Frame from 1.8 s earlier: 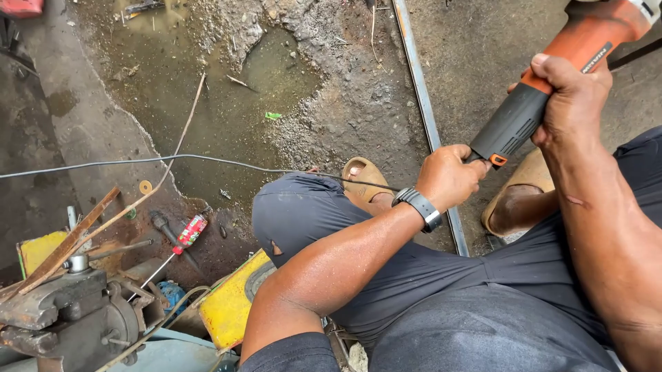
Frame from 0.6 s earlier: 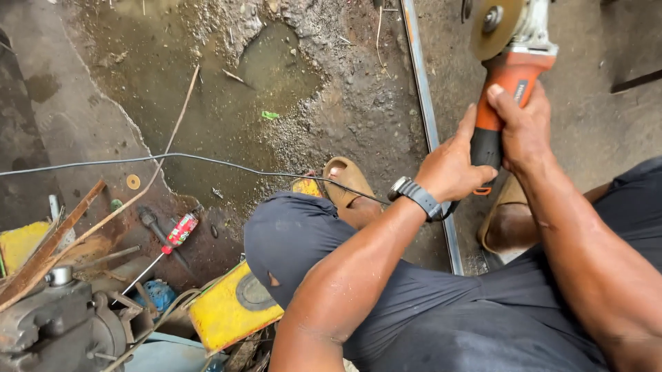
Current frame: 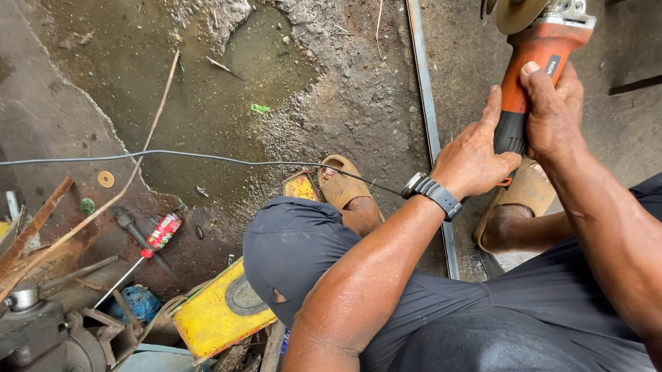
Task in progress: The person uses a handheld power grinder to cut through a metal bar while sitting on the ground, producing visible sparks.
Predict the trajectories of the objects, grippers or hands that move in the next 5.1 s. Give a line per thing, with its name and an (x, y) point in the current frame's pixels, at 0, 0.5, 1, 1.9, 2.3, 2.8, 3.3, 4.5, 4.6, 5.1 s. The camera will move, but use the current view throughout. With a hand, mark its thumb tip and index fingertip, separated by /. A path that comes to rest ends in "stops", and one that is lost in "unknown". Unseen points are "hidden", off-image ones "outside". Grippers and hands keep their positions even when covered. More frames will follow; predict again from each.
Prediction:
orange and black angle grinder: (530, 70) (524, 66) (524, 60) (525, 66) (524, 65) (527, 63) (526, 60) (515, 79) (517, 77) (519, 69)
left hand: (513, 158)/(495, 85) (515, 156)/(492, 83) (516, 149)/(493, 79) (522, 151)/(493, 84) (523, 149)/(492, 82) (528, 149)/(496, 81) (525, 148)/(497, 79) (520, 168)/(482, 91) (522, 167)/(482, 88) (530, 159)/(484, 82)
right hand: (532, 68)/(531, 60) (527, 67)/(529, 61) (527, 60)/(527, 57) (524, 66)/(525, 62) (525, 66)/(525, 63) (528, 63)/(528, 63) (528, 59)/(530, 58) (502, 80)/(509, 82) (502, 76)/(511, 79) (514, 66)/(520, 56)

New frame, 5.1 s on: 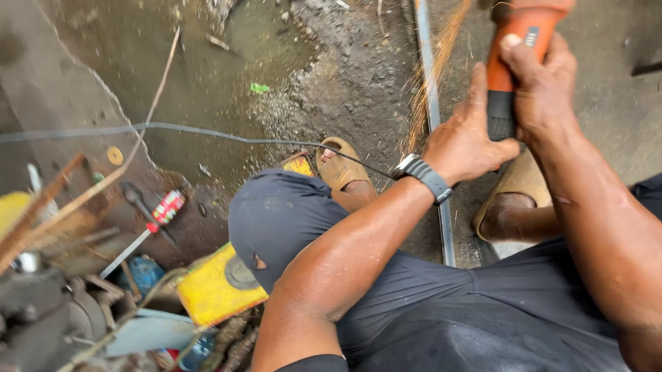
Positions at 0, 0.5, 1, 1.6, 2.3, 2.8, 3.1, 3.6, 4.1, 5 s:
orange and black angle grinder: (514, 46) (523, 36) (524, 36) (525, 32) (531, 28) (529, 28) (524, 36) (530, 31) (530, 28) (528, 36)
left hand: (517, 145)/(477, 61) (532, 136)/(492, 51) (536, 134)/(494, 50) (539, 129)/(495, 44) (541, 125)/(499, 39) (541, 124)/(499, 39) (538, 134)/(496, 52) (542, 127)/(499, 43) (544, 123)/(503, 37) (541, 134)/(499, 50)
right hand: (509, 43)/(518, 33) (524, 25)/(522, 27) (525, 28)/(525, 32) (527, 18)/(528, 12) (536, 13)/(544, 15) (536, 11)/(544, 17) (529, 26)/(528, 29) (537, 16)/(540, 19) (538, 11)/(545, 1) (534, 26)/(534, 23)

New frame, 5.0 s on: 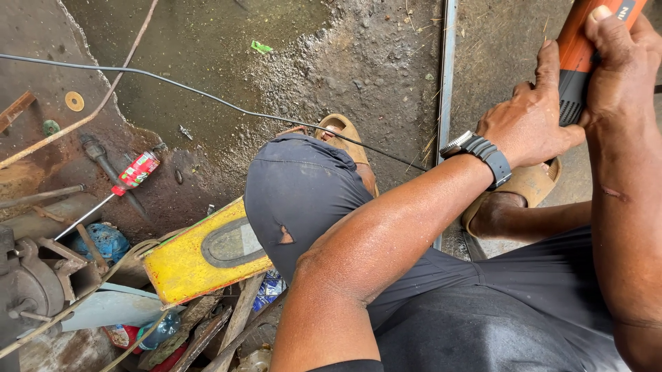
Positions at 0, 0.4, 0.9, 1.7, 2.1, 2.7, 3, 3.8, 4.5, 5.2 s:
orange and black angle grinder: (585, 28) (593, 50) (581, 40) (578, 35) (575, 36) (579, 33) (583, 30) (587, 28) (583, 30) (582, 33)
left hand: (577, 133)/(548, 40) (570, 151)/(553, 56) (569, 141)/(543, 48) (571, 135)/(541, 43) (571, 137)/(540, 46) (573, 131)/(545, 40) (577, 125)/(552, 33) (586, 120)/(556, 27) (581, 123)/(551, 32) (580, 124)/(549, 34)
right hand: (596, 17)/(593, 15) (606, 39)/(600, 30) (592, 30)/(592, 45) (589, 26)/(588, 39) (586, 26)/(584, 37) (590, 18)/(598, 27) (592, 16)/(607, 12) (597, 12)/(615, 6) (592, 17)/(609, 14) (590, 17)/(606, 19)

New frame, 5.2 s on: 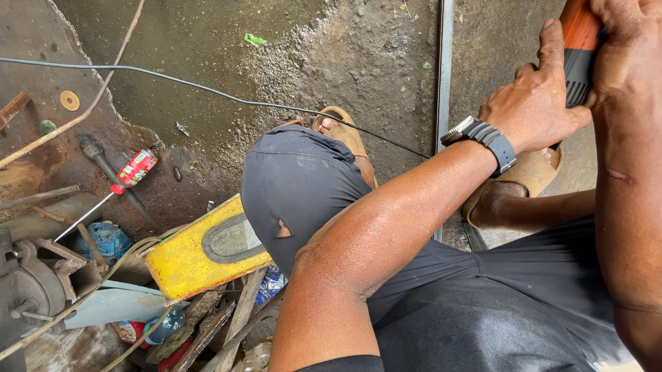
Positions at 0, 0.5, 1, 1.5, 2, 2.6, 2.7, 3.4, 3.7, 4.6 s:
orange and black angle grinder: (585, 16) (580, 21) (583, 63) (580, 40) (569, 29) (579, 22) (581, 19) (588, 19) stops
left hand: (583, 111)/(551, 18) (577, 119)/(544, 29) (559, 162)/(538, 67) (569, 141)/(538, 46) (563, 128)/(534, 37) (579, 115)/(545, 24) (580, 110)/(548, 17) (586, 103)/(559, 6) (585, 111)/(550, 20) (586, 107)/(554, 10)
right hand: outside/(610, 0) (588, 3)/(598, 17) (585, 58)/(583, 40) (589, 30)/(582, 23) (580, 16)/(583, 24) (589, 6)/(610, 26) (589, 3)/(609, 20) outside/(599, 2) outside/(595, 8) outside/(591, 13)

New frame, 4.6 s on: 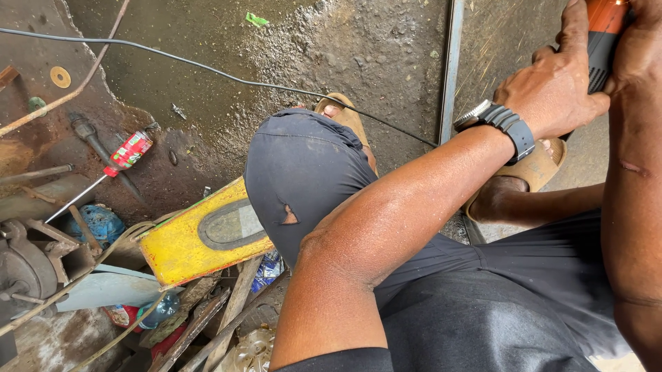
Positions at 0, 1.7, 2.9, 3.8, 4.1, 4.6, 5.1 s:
orange and black angle grinder: (606, 10) (600, 17) (630, 51) (594, 23) stops
left hand: (600, 101)/outside (602, 104)/(567, 8) (586, 151)/(576, 44) (567, 129)/(552, 23) (572, 123)/(556, 18) (574, 122)/(556, 19) (577, 123)/(557, 21)
right hand: outside/(611, 3) outside (613, 49)/(630, 39) (586, 18)/(597, 8) (588, 12)/(602, 13) (586, 6)/(598, 15) (585, 11)/(601, 9)

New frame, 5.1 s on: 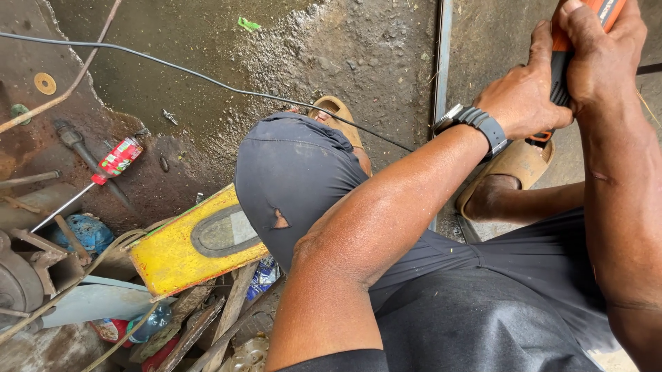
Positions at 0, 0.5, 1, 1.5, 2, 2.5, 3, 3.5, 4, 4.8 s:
orange and black angle grinder: (574, 17) (581, 12) (582, 13) (583, 11) (582, 14) (547, 65) (480, 18) outside outside outside
left hand: (566, 115)/(543, 18) (575, 107)/(553, 1) (575, 100)/outside (575, 99)/(559, 0) (572, 107)/(552, 10) (552, 92)/(550, 71) (488, 19)/(515, 45) outside/(498, 14) outside/(493, 15) outside/(495, 5)
right hand: (569, 8)/(584, 6) outside/(601, 10) outside/(604, 8) outside/(609, 8) (574, 3)/(590, 15) (516, 94)/(596, 34) (479, 117)/(495, 83) (471, 90)/(522, 25) (465, 79)/(520, 18) (471, 71)/(524, 10)

